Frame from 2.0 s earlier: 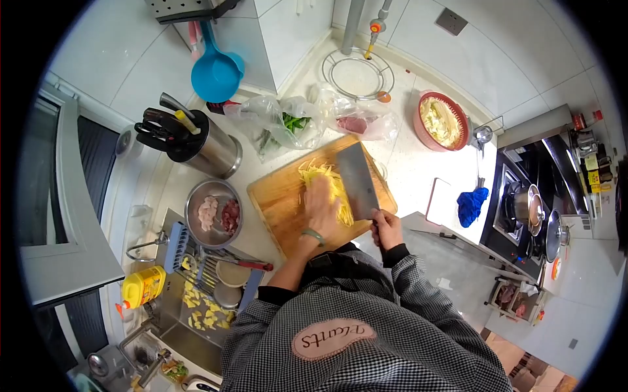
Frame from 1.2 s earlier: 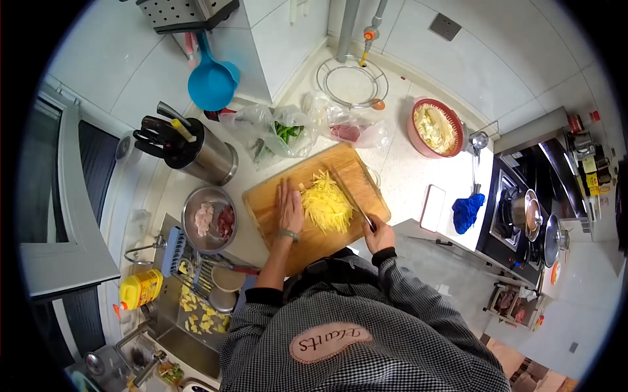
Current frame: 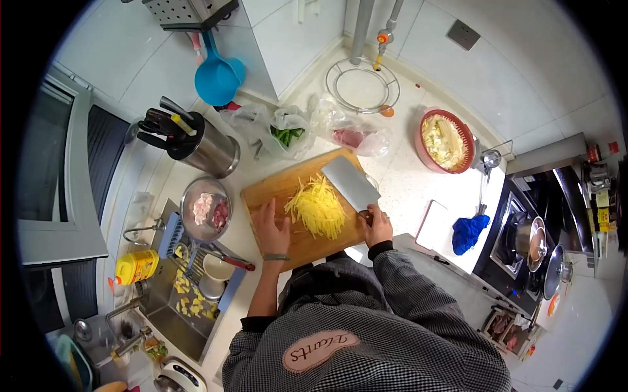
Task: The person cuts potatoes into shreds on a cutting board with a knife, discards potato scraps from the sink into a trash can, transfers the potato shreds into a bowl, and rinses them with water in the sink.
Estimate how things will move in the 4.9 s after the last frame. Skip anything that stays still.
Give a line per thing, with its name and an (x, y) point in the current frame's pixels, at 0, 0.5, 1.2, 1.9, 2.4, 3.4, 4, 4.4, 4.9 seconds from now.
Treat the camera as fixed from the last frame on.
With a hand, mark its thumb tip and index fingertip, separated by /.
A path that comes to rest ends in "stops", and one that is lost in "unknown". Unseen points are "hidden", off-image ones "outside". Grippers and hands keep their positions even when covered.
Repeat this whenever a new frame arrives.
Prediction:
trash can with red liner: hidden hidden (403, 390) (403, 390) (407, 387) outside (220, 354) (227, 339) (232, 339)
small potato scrap: hidden hidden hidden hidden hidden hidden (148, 354) (174, 256) (164, 302)
left hand: (285, 221)/(278, 201) (296, 249)/(289, 223) (366, 355)/(378, 351) outside/(402, 390) outside/(399, 391) outside (189, 386)/(180, 380) (175, 264)/(172, 256) (147, 316)/(140, 311)
right hand: (362, 220)/(370, 207) (395, 267)/(403, 258) outside (399, 389)/(398, 386) (401, 388)/(399, 386) outside (258, 368)/(255, 363) (244, 367)/(245, 355) (244, 367)/(248, 353)

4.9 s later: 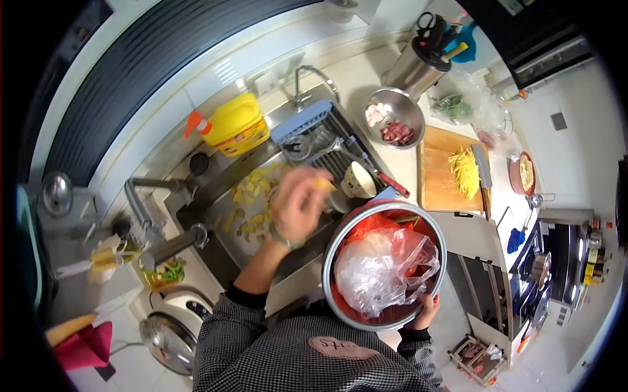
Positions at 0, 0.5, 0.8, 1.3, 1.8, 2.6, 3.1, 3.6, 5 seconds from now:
trash can with red liner: (384, 265) (390, 268) (399, 278) (407, 289) (409, 280) (387, 260) (387, 260) (401, 275) (407, 287)
small potato scrap: (323, 184) (379, 290) hidden hidden hidden hidden hidden hidden hidden
yellow potato peels: (252, 201) (252, 201) (272, 196) (276, 206) (288, 213) (356, 276) (382, 254) (382, 254) (272, 214)
left hand: (325, 188)/(322, 173) (227, 224)/(216, 221) (255, 186)/(243, 177) (302, 201)/(298, 186) (301, 228)/(292, 207) (346, 285)/(370, 270) (284, 243)/(288, 234) (255, 202)/(239, 195) (299, 192)/(294, 175)
right hand: (422, 295)/(426, 277) (424, 295)/(425, 282) (430, 303)/(431, 295) (437, 312)/(432, 313) (437, 304)/(433, 298) (423, 293)/(426, 278) (423, 293)/(426, 277) (435, 299)/(434, 296) (438, 309)/(435, 307)

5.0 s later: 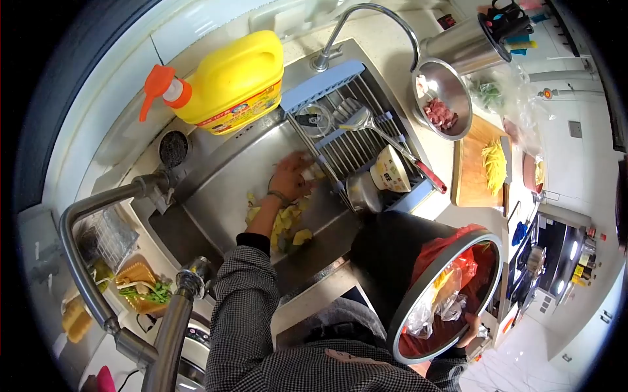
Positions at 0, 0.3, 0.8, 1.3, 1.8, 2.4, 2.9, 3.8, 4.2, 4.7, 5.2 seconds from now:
trash can with red liner: (433, 289) (435, 289) (435, 286) (435, 283) (434, 279) (438, 283) (437, 281) (436, 274) stops
yellow potato peels: (286, 218) (282, 213) (303, 233) (298, 243) (385, 315) (443, 297) (439, 280) stops
left hand: (310, 178)/(304, 155) (292, 226)/(290, 204) (312, 243)/(310, 225) (303, 243)/(304, 234) (402, 358)/(415, 325) (459, 333)/(480, 323) (283, 303)/(286, 293) (187, 227)/(166, 208) (229, 238)/(237, 243) (230, 223)/(232, 221) (191, 210)/(190, 200)
right hand: (469, 318)/(465, 315) (469, 317)/(468, 306) (472, 315)/(468, 304) (473, 314)/(471, 294) (466, 310)/(470, 295) (466, 307)/(470, 299) (471, 310)/(472, 298) (469, 309)/(471, 293) stops

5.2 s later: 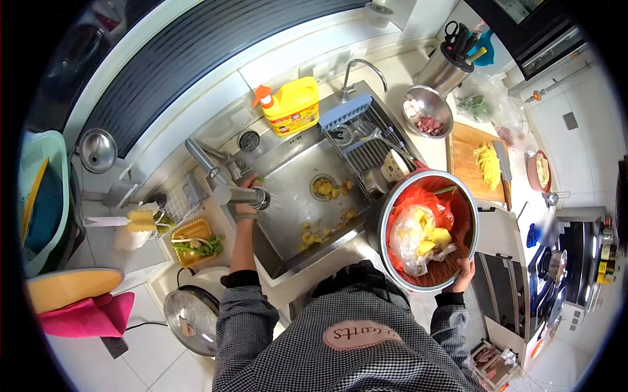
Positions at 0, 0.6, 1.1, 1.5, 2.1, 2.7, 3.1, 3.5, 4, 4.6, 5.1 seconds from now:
trash can with red liner: (427, 229) (428, 232) (427, 243) (429, 257) (428, 248) (431, 249) (430, 247) (430, 248) (435, 253) (428, 240) (428, 231)
yellow potato peels: (432, 238) (432, 238) (432, 238) (327, 178) (328, 196) (328, 198) (327, 199) (328, 200) (330, 196) (321, 187) (432, 207)
left hand: (255, 183)/(254, 177) (345, 167)/(351, 159) (332, 150)/(335, 146) (349, 195)/(351, 189) (326, 230)/(331, 216) (313, 231)/(321, 219) (317, 240)/(327, 230) (326, 231)/(334, 223) (336, 202)/(339, 187) (320, 187)/(324, 176) (430, 229)/(447, 214)
right hand: (461, 259)/(462, 246) (462, 260)/(463, 250) (461, 262)/(462, 250) (465, 273)/(464, 271) (464, 267)/(463, 264) (465, 269)/(464, 266) (467, 265)/(463, 264) (466, 265)/(462, 264) (469, 270)/(463, 270) (461, 259)/(460, 247) (459, 258)/(461, 252)

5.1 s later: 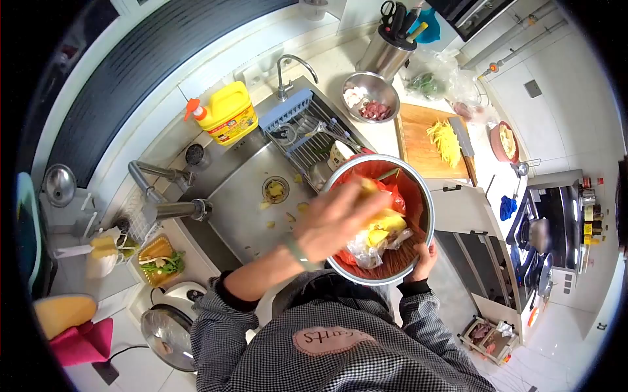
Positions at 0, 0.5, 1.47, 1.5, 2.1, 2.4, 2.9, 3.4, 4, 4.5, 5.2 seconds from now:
trash can with red liner: (378, 220) (376, 218) (387, 230) (387, 230) (397, 241) (400, 242) (400, 243) (400, 243) (397, 240) (390, 235) (374, 219)
yellow potato peels: (369, 194) (364, 222) stops
metal sink strainer basket: (275, 189) (275, 189) (275, 189) (275, 189) (275, 189) (275, 189) (275, 189) (275, 189) (276, 190) (274, 187) (251, 210)
left hand: (366, 218)/(380, 199) (298, 199)/(306, 188) (275, 226)/(277, 219) (274, 222)/(276, 214) (275, 222)/(271, 204) (278, 205)/(266, 185) (285, 187)/(280, 170) (272, 181)/(271, 168) (277, 208)/(278, 199) (279, 200)/(278, 195) (265, 228)/(264, 220)
right hand: (417, 243)/(419, 237) (417, 245)/(419, 229) (426, 247)/(423, 241) (427, 247)/(423, 242) (435, 262)/(431, 257) (437, 261)/(432, 263) (435, 261)/(431, 258) (434, 259)/(430, 259) (432, 261)/(428, 261) (429, 252)/(425, 245) (434, 236)/(432, 238)

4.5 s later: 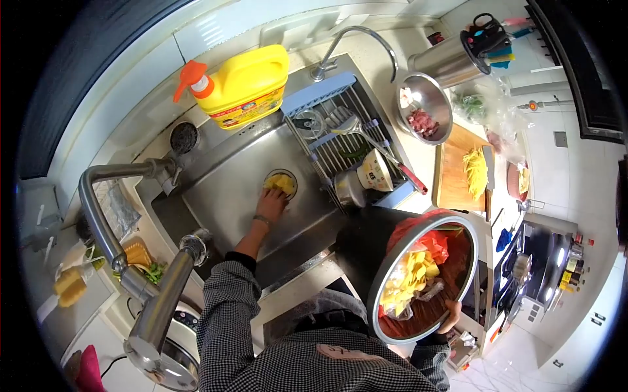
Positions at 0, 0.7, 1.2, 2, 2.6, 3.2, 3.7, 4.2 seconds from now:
trash can with red liner: (415, 274) (417, 272) (457, 314) (436, 299) (434, 300) (438, 304) (439, 306) (439, 309)
metal sink strainer basket: (280, 184) (286, 271) (475, 320) (460, 302) (479, 322) (442, 317) (450, 317) (445, 323)
left hand: (284, 201)/(284, 195) (296, 284)/(298, 277) (444, 333)/(445, 324) (409, 320)/(399, 321) (409, 319)/(400, 319) (405, 316)/(437, 305) (408, 319)/(440, 306) (413, 320)/(445, 306)
right hand: (451, 302)/(448, 293) (467, 296)/(463, 297) (466, 319)/(473, 287) (449, 312)/(461, 266) (500, 307)/(478, 292) (466, 293)/(435, 294) (475, 297)/(447, 289) (475, 301)/(446, 290)

